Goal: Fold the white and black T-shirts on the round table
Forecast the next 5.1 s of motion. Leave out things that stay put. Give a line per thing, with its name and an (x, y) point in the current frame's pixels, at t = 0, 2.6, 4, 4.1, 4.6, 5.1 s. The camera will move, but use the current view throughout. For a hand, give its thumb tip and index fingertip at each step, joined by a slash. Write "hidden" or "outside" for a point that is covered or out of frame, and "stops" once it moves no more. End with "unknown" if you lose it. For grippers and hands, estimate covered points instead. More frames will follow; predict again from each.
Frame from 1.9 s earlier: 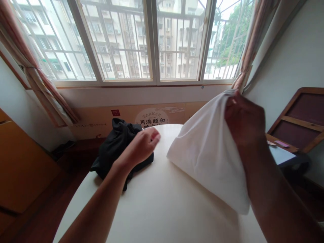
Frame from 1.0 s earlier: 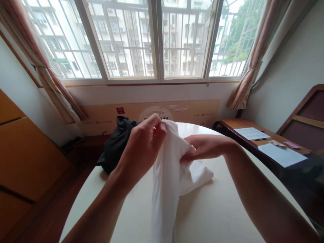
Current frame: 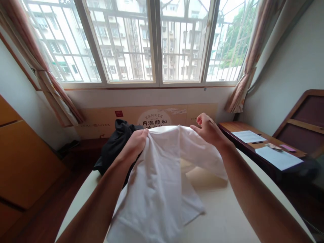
white T-shirt: (161, 175) hidden (128, 156) stops
right hand: (190, 124)/(197, 124) (191, 121)/(188, 123) (184, 178)/(180, 175) (181, 185)/(175, 170) (184, 199)/(177, 166) (184, 200)/(177, 167)

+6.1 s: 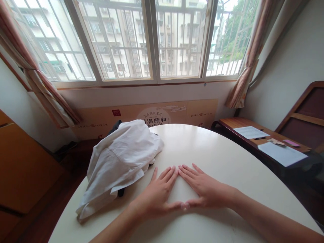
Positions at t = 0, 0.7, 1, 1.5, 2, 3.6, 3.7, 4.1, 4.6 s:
white T-shirt: (123, 161) (123, 161) (123, 161) (120, 157) (145, 173) (185, 195) (173, 187) (173, 179) (175, 181)
right hand: (185, 209)/(177, 171) (184, 209)/(177, 171) (184, 209)/(177, 172) (186, 187)/(180, 167) (184, 184)/(184, 152) (225, 147)/(222, 147) (226, 136)/(225, 139) (212, 155)/(212, 162) (239, 136)/(243, 133)

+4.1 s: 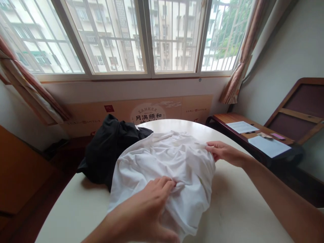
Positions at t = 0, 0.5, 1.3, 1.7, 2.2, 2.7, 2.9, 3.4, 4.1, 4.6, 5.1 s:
white T-shirt: (165, 172) (167, 174) (171, 184) (167, 170) (172, 167) (173, 155) (175, 159) (163, 153) (164, 163) (174, 178) (179, 182)
left hand: (176, 232)/(179, 194) (147, 189)/(137, 201) (136, 152)/(135, 157) (128, 107)/(127, 107) (169, 151)/(164, 143) (197, 179)/(193, 169) (195, 237)/(193, 215) (150, 169)/(146, 168) (157, 192)/(154, 202) unknown
right hand: (203, 148)/(203, 155) (230, 130)/(234, 127) (204, 145)/(210, 154) (204, 147)/(204, 141) (198, 159)/(196, 145) (203, 148)/(205, 139) (203, 145)/(205, 140) (185, 190)/(177, 169) (210, 143)/(207, 143) (206, 156)/(203, 159) (210, 152)/(210, 143)

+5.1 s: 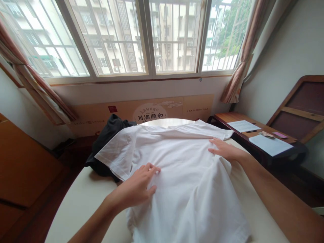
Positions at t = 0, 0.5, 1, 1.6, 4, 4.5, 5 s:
white T-shirt: (177, 175) (174, 173) (176, 166) (175, 158) (178, 179) (178, 179) (182, 182)
left hand: (155, 188)/(162, 176) (161, 142)/(164, 142) (174, 127)/(170, 128) (176, 121)/(172, 120) unknown
right hand: (207, 149)/(208, 141) (200, 159)/(201, 142) (200, 164)/(197, 142) (203, 165)/(192, 147) (207, 179)/(199, 152) (249, 233)/(228, 182) (247, 214)/(227, 172)

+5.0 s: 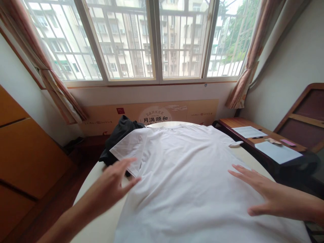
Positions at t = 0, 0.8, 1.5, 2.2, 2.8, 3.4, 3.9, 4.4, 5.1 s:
white T-shirt: (187, 179) (181, 173) (180, 171) (182, 166) (189, 169) (181, 167) (175, 171) (177, 170) (174, 169)
right hand: (250, 213)/(231, 174) (209, 190)/(203, 166) (193, 142)/(195, 135) (190, 136)/(195, 131) (226, 141)/(235, 142) (211, 123)/(212, 122) (175, 141)/(174, 140) (177, 135)/(175, 131) (176, 126)/(175, 121)

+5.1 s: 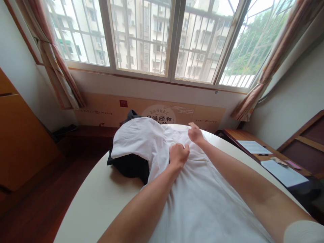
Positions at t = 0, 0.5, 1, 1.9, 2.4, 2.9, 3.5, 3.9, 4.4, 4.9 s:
left hand: (185, 145)/(185, 151) (183, 145)/(183, 150) (186, 145)/(188, 150) (182, 147)/(183, 140) (181, 146)/(184, 139) (183, 145)/(179, 135) (181, 147)/(178, 134) (185, 141)/(186, 143) unknown
right hand: (190, 130)/(189, 125) (201, 137)/(202, 135) (200, 134)/(198, 133) (227, 171)/(237, 177) unknown

